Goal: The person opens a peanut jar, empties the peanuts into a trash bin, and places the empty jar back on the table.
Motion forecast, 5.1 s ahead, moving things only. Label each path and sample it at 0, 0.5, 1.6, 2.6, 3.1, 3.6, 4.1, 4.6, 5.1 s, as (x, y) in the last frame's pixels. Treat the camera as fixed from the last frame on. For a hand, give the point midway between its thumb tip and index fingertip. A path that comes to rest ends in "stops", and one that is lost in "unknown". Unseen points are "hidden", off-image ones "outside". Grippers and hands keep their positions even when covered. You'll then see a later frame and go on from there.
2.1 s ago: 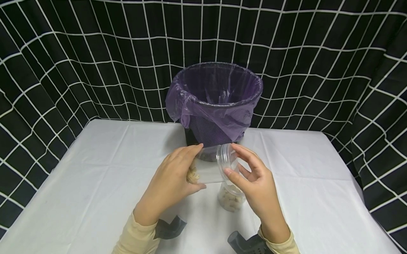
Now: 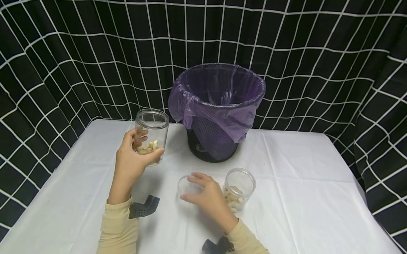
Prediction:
clear plastic peanut jar: (151, 137) (147, 136) (145, 136) (146, 100) (152, 74) (167, 57) (181, 52) (189, 53) (196, 55)
left hand: (168, 140) (164, 136) (163, 135) (165, 102) (168, 81) (180, 68) (191, 63) (197, 64) (203, 65)
right hand: (196, 181) (197, 184) (198, 186) (248, 113) (262, 82) (263, 78) (263, 80) (261, 84) (262, 86)

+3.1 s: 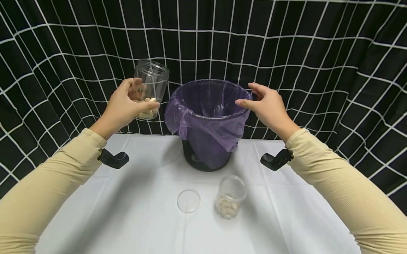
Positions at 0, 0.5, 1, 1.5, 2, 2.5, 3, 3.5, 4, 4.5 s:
clear plastic peanut jar: (149, 90) (163, 74) (176, 70) (183, 70) (189, 72) (191, 75) (195, 79) (193, 70) (196, 73) (198, 81)
left hand: (164, 95) (175, 84) (185, 79) (190, 80) (195, 81) (197, 82) (199, 81) (198, 78) (201, 78) (203, 81)

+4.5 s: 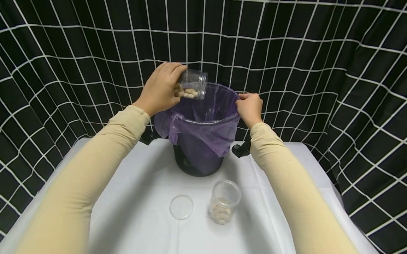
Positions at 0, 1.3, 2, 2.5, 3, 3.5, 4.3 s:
left hand: (193, 83) (195, 91) (195, 88) (192, 89) (192, 85) stops

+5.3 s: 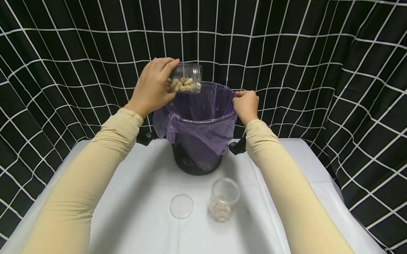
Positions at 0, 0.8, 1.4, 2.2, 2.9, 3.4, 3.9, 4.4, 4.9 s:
clear plastic peanut jar: (183, 78) (186, 83) (185, 84) (185, 80) (185, 78) (185, 86) (182, 77) (186, 87) (187, 84)

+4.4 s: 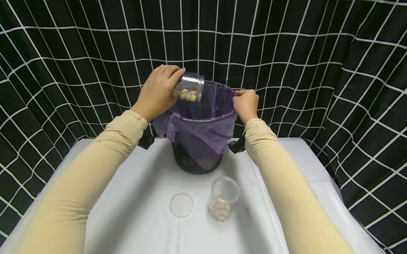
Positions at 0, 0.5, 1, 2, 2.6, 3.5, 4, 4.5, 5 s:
clear plastic peanut jar: (186, 86) (187, 83) (186, 83) (186, 75) (190, 87) (188, 85) (186, 79) (186, 87) (186, 77)

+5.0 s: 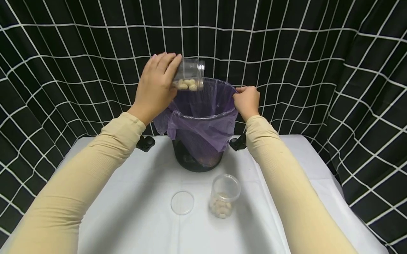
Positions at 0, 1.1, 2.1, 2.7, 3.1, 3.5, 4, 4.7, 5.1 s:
clear plastic peanut jar: (186, 74) (182, 73) (189, 84) (185, 73) (187, 80) (189, 87) (186, 86) (187, 87) (187, 80)

